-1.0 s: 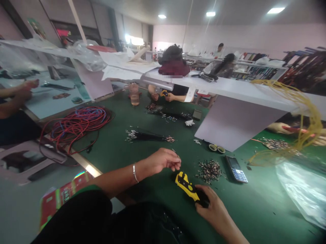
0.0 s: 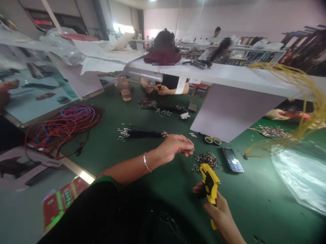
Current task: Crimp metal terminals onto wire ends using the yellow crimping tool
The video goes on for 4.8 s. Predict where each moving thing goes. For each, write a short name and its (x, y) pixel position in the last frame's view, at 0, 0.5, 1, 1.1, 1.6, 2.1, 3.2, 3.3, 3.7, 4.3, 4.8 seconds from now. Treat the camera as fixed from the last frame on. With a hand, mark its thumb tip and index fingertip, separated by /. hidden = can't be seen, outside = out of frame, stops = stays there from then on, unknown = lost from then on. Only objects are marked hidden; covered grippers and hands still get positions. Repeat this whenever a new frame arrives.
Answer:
yellow and black crimping tool: (210, 185) (214, 180) (211, 178) (211, 179) (211, 179) (211, 179) (207, 181) (210, 181) (208, 179) (214, 181) (210, 180)
thin black wire with white tip: (189, 142) (192, 140) (196, 152) (196, 152) (198, 157) (197, 158) (195, 158) (197, 157) (195, 155) (185, 154) (198, 152)
left hand: (193, 147)/(192, 147) (199, 147)/(197, 148) (201, 153)/(199, 155) (200, 154)/(199, 155) (201, 156)/(200, 158) (202, 157)/(201, 158) (200, 157)/(199, 160) (200, 157)/(199, 159) (200, 155)/(199, 157) (188, 154)/(187, 158) (202, 152)/(201, 155)
right hand: (205, 202)/(198, 186) (205, 197)/(199, 178) (200, 196)/(195, 178) (200, 195)/(195, 179) (199, 194)/(194, 180) (198, 193)/(194, 180) (196, 187)/(197, 187) (196, 186)/(198, 187) (196, 185)/(198, 186) (201, 186)/(203, 187) (199, 186)/(202, 188)

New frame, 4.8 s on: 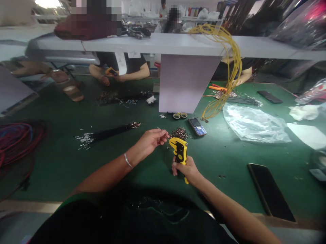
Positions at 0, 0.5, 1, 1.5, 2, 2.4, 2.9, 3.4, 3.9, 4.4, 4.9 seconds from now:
yellow and black crimping tool: (180, 154) (179, 152) (177, 151) (181, 151) (173, 159) (162, 172) (165, 174) stops
thin black wire with white tip: (164, 134) (162, 132) (162, 131) (163, 131) (156, 124) (158, 129) (168, 139) (173, 147) (177, 154) (175, 148) (175, 149)
left hand: (167, 132)/(168, 135) (166, 131)/(166, 135) (166, 131)/(165, 134) (164, 131)/(164, 134) (159, 126)/(160, 129) (163, 129)/(164, 132) (172, 141)/(174, 144) (177, 150)/(178, 153) (178, 155)/(177, 159) (177, 145)/(177, 151) (179, 152)/(172, 156)
right hand: (172, 163)/(176, 164) (172, 162)/(175, 162) (171, 161)/(175, 160) (172, 161)/(175, 160) (172, 169)/(173, 165) (168, 179)/(166, 166) (177, 155)/(176, 153) (179, 156)/(178, 157) (180, 159)/(179, 161) (179, 156)/(179, 160) (176, 158)/(177, 163)

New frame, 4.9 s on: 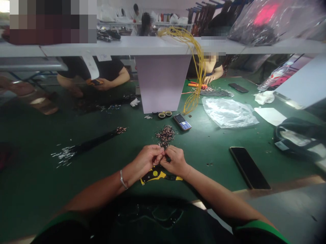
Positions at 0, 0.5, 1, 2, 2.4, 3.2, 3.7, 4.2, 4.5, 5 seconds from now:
yellow and black crimping tool: (156, 175) (156, 175) (156, 175) (156, 175) (156, 175) (155, 175) (149, 162) (163, 143) (166, 138) (166, 145)
thin black wire with white tip: (162, 148) (163, 148) (157, 142) (159, 143) (157, 143) (131, 125) (131, 127) (135, 128) (136, 129) (142, 132)
left hand: (166, 150)/(160, 155) (166, 151)/(159, 156) (160, 145)/(159, 149) (160, 143)/(161, 145) (161, 142)/(160, 145) (136, 125)/(134, 129) (135, 127)/(134, 130) (139, 129)/(139, 129) (142, 130)/(141, 129) (147, 132)/(146, 132)
right hand: (165, 156)/(166, 161) (164, 157)/(167, 163) (177, 142)/(175, 144) (165, 153)/(166, 156) (167, 149)/(169, 152) (162, 180)/(159, 169) (155, 166)/(156, 159) (167, 145)/(163, 147) (171, 146)/(163, 142) (169, 157)/(160, 149)

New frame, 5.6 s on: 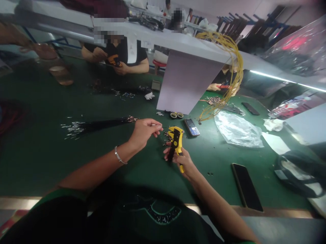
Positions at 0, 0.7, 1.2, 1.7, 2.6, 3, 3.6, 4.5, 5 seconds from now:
thin black wire with white tip: (158, 125) (165, 135) (164, 136) (168, 139) (170, 140) (169, 140) (166, 139) (165, 137) (162, 132)
left hand: (162, 127)/(162, 126) (170, 138)/(170, 138) (172, 139)/(170, 139) (173, 140)/(170, 139) (176, 143)/(171, 142) (173, 141)/(170, 141) (168, 139)/(167, 139) (169, 138)/(167, 137) (166, 134)/(165, 134)
right hand: (174, 161)/(168, 144) (174, 160)/(171, 148) (175, 157)/(177, 141) (176, 157)/(180, 140) (177, 156)/(178, 148) (177, 153)/(178, 151) (172, 152)/(174, 151) (173, 151)/(176, 150) (175, 152)/(175, 149)

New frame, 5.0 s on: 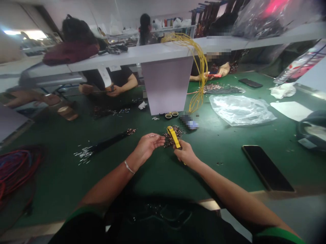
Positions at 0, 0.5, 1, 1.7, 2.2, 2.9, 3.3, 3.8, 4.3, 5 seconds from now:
yellow and black crimping tool: (174, 138) (173, 144) (172, 145) stops
thin black wire with white tip: (156, 136) (151, 133) (152, 133) (154, 136) (155, 137) (154, 136) (153, 136) (154, 138) stops
left hand: (161, 136)/(160, 137) (154, 132)/(153, 133) (156, 134)/(156, 135) (157, 136)/(156, 137) (159, 137)/(157, 138) (157, 136)/(156, 137) (157, 135)/(155, 137) (158, 137)/(157, 138) stops
right hand: (176, 151)/(174, 148) (175, 161)/(167, 150) (173, 163)/(166, 152) (172, 164)/(165, 154) (172, 163)/(165, 155) stops

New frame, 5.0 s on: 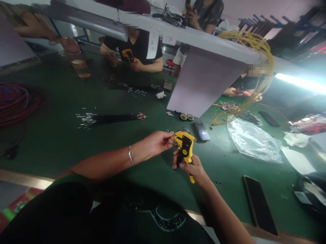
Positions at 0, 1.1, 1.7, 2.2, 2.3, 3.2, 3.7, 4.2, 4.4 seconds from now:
yellow and black crimping tool: (185, 150) (184, 150) (181, 150) (180, 148) (179, 148) (177, 146) (177, 146) (181, 150) (175, 150)
thin black wire with white tip: (171, 134) (170, 133) (169, 131) (169, 129) (168, 129) (169, 128) (167, 128) (165, 123) (164, 117)
left hand: (174, 134)/(173, 135) (174, 133)/(172, 136) (173, 133)/(169, 136) (172, 131)/(169, 134) (172, 131)/(170, 134) (172, 130)/(170, 133) (171, 131)/(170, 133) (168, 125)/(167, 128) (168, 120)/(167, 124)
right hand: (179, 164)/(176, 154) (178, 164)/(177, 156) (174, 163)/(175, 159) (173, 161)/(175, 157) (173, 161)/(175, 156) (173, 160)/(175, 155) (173, 160)/(175, 155) (175, 163)/(176, 158) (174, 164)/(174, 158)

